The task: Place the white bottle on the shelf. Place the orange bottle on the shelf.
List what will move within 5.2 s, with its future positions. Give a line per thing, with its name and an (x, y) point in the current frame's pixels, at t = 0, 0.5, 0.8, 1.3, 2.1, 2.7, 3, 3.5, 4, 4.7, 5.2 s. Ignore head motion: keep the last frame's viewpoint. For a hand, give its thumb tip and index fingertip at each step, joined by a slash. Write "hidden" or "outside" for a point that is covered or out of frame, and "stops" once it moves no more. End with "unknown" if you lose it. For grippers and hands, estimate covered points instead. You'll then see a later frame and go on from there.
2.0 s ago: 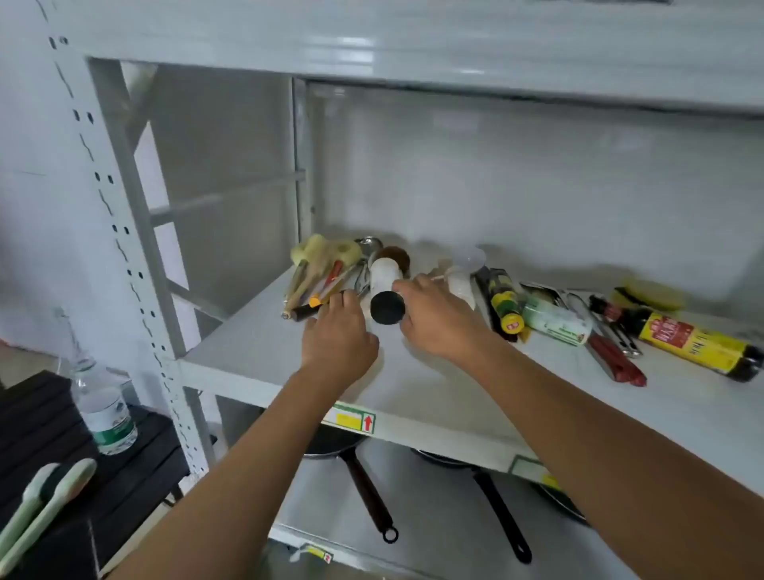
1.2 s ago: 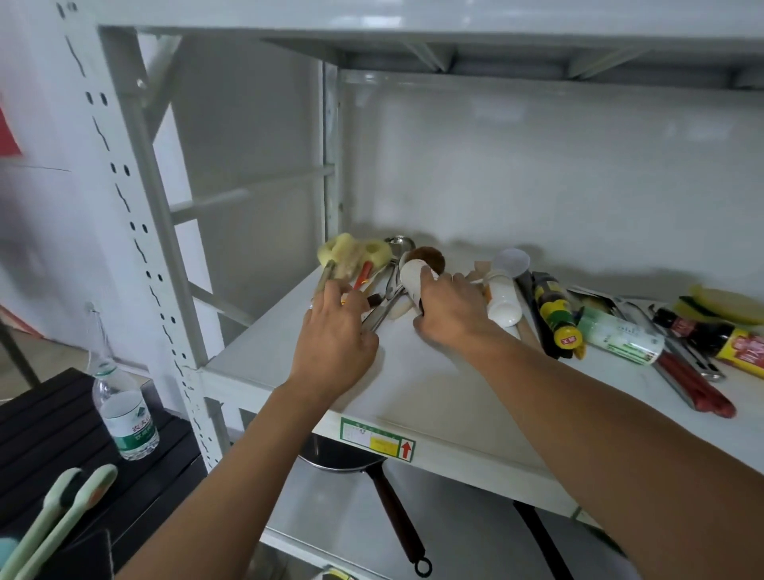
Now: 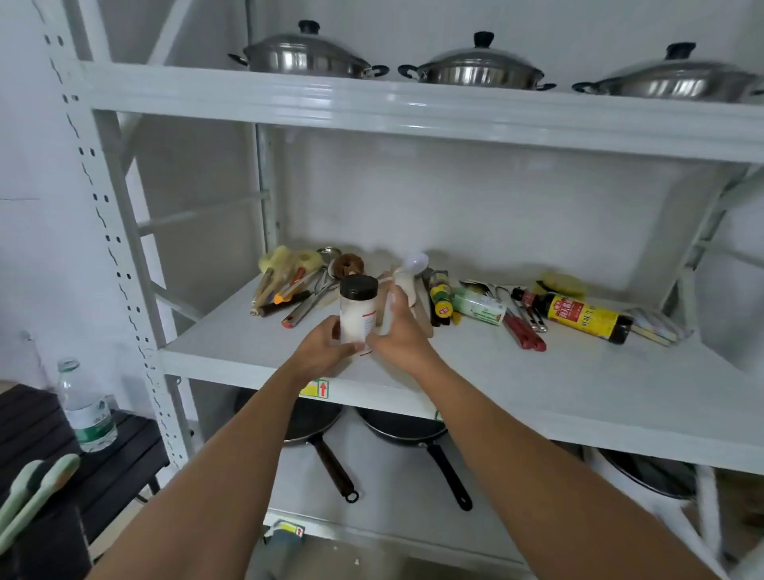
left hand: (367, 342)/(352, 324) (358, 333)/(338, 315) (347, 329)/(336, 313) (341, 327)/(335, 306) (338, 333)/(330, 313) (351, 340)/(342, 316) (356, 335)/(352, 320) (359, 342)/(342, 315) stops
right hand: (369, 338)/(387, 284) (347, 348)/(356, 315) (356, 342)/(362, 317) (354, 345)/(367, 323) (358, 341)/(363, 320) (353, 338)/(364, 327) (342, 348)/(356, 322) (344, 348)/(357, 318) (378, 323)/(374, 309) (384, 290)/(403, 270) (391, 277)/(411, 261)

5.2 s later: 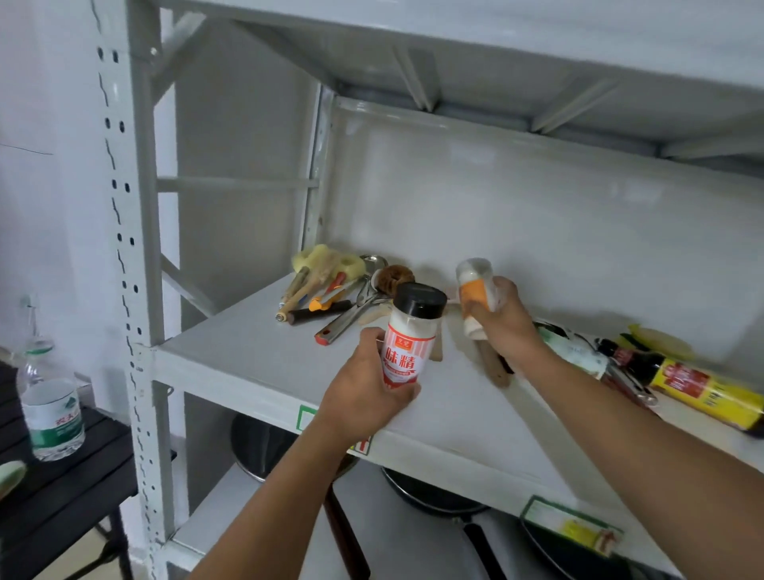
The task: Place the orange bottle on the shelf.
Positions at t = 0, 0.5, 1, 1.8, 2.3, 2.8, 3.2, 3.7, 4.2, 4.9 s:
small white bottle with orange label: (476, 294) (514, 378) (490, 360) (490, 363) (490, 366) (488, 366) stops
right hand: (465, 300)/(490, 283) (483, 397)/(522, 356) (459, 395)/(496, 352) (459, 402)/(494, 352) (459, 406)/(489, 356) (460, 408)/(487, 359) (459, 407)/(489, 357) (459, 406)/(489, 359) (457, 407)/(489, 356) (512, 370)/(517, 358)

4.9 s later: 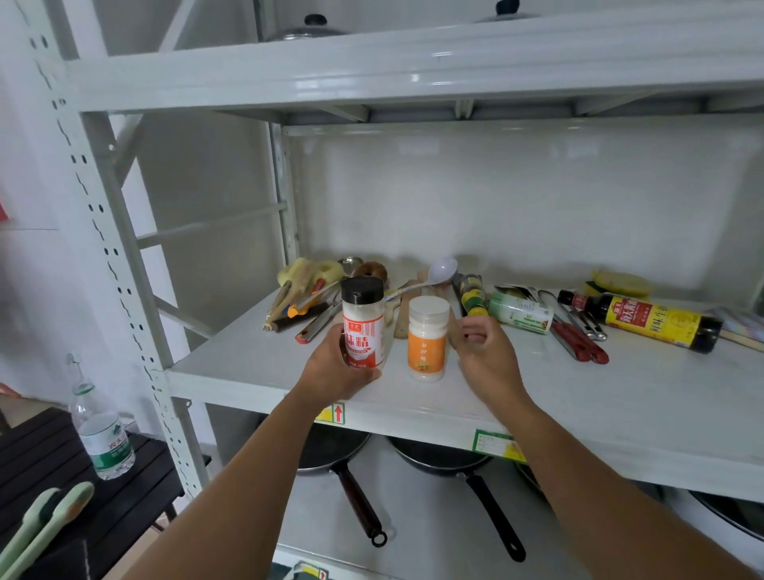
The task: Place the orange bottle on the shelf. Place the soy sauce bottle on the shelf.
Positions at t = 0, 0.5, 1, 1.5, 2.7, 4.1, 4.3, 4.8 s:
sauce bottle with yellow cap and green label: (473, 297) (471, 296) (467, 297) (458, 275) (506, 335) (499, 324) stops
left hand: (384, 369)/(357, 328) (382, 367)/(355, 323) (380, 366)/(355, 321) (381, 367)/(356, 322) (516, 390)/(492, 345) (498, 382)/(483, 363) (498, 381)/(483, 362) (498, 386)/(478, 352)
right hand: (455, 333)/(459, 323) (464, 308)/(495, 308) (463, 323)/(477, 320) (477, 289)/(481, 286) (506, 292)/(508, 296) (488, 378)/(495, 350) (484, 377)/(493, 355) (484, 381)/(492, 358)

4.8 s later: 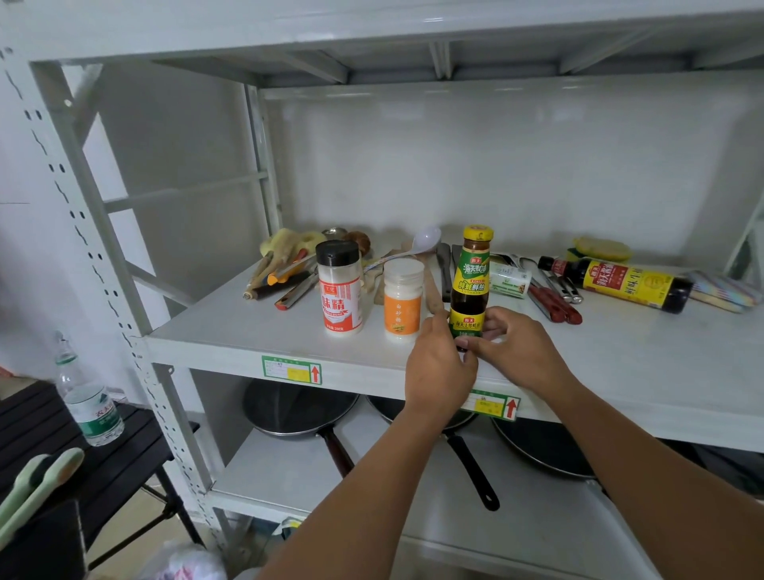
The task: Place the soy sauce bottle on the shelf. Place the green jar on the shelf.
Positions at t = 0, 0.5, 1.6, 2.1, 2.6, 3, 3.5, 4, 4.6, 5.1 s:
green and white jar: (510, 280) (510, 280) (510, 280) (508, 275) (506, 270) (571, 272) (559, 315) (558, 313) (548, 315) (534, 317)
left hand: (471, 345)/(453, 313) (472, 345)/(452, 313) (468, 398)/(474, 366) (462, 430)/(474, 382) (452, 422)/(470, 379) (458, 423)/(478, 387) (519, 359)/(544, 360) (526, 367)/(543, 367) (524, 360)/(525, 343) (519, 352)/(505, 313)
right hand: (457, 340)/(467, 319) (458, 341)/(469, 319) (523, 330)/(521, 305) (499, 290)/(496, 255) (513, 288)/(526, 260) (576, 302)/(584, 269) (540, 330)/(562, 303) (537, 335)/(568, 297) (522, 346)/(552, 302) (521, 354)/(536, 310)

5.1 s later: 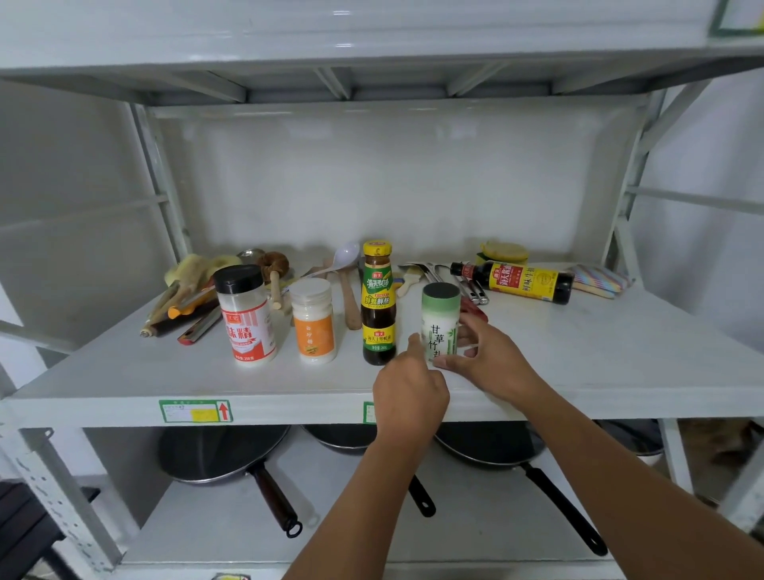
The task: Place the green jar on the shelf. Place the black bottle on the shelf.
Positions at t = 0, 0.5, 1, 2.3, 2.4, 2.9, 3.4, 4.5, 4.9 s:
tall black bottle with yellow and red label: (518, 281) (518, 281) (518, 281) (518, 281) (518, 281) (518, 281) (514, 284) (547, 288) (524, 285)
left hand: (428, 359)/(413, 322) (427, 360)/(414, 323) (427, 363)/(416, 323) (429, 372)/(428, 364) (428, 374)/(428, 368) (440, 386)/(437, 375) (433, 383)/(436, 375) (434, 373)/(437, 383) (517, 391)/(516, 362)
right hand: (432, 360)/(443, 316) (436, 360)/(438, 314) (436, 361)/(442, 316) (486, 364)/(484, 321) (510, 352)/(505, 312) (524, 280)/(527, 252) (510, 286)/(521, 267) (521, 288)/(549, 279) (506, 301)/(521, 283)

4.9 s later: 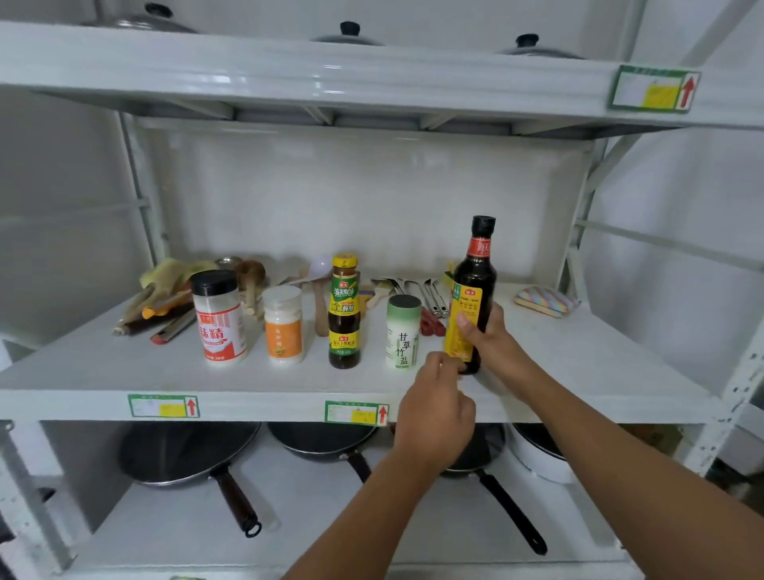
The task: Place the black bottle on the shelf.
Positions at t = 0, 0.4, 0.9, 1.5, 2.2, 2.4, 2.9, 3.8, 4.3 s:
left hand: (461, 392)/(462, 367) (461, 374)/(459, 349) (449, 370)/(447, 352) (452, 373)/(448, 345) (455, 372)/(449, 344) (456, 372)/(449, 344) (454, 375)/(450, 344) (453, 370)/(447, 337) (453, 371)/(455, 352)
right hand: (457, 314)/(473, 298) (469, 359)/(466, 334) (454, 363)/(470, 333) (460, 369)/(472, 336) (460, 381)/(465, 342) (451, 374)/(473, 343) (455, 375)/(470, 340) (451, 368)/(475, 332) (444, 367)/(473, 334)

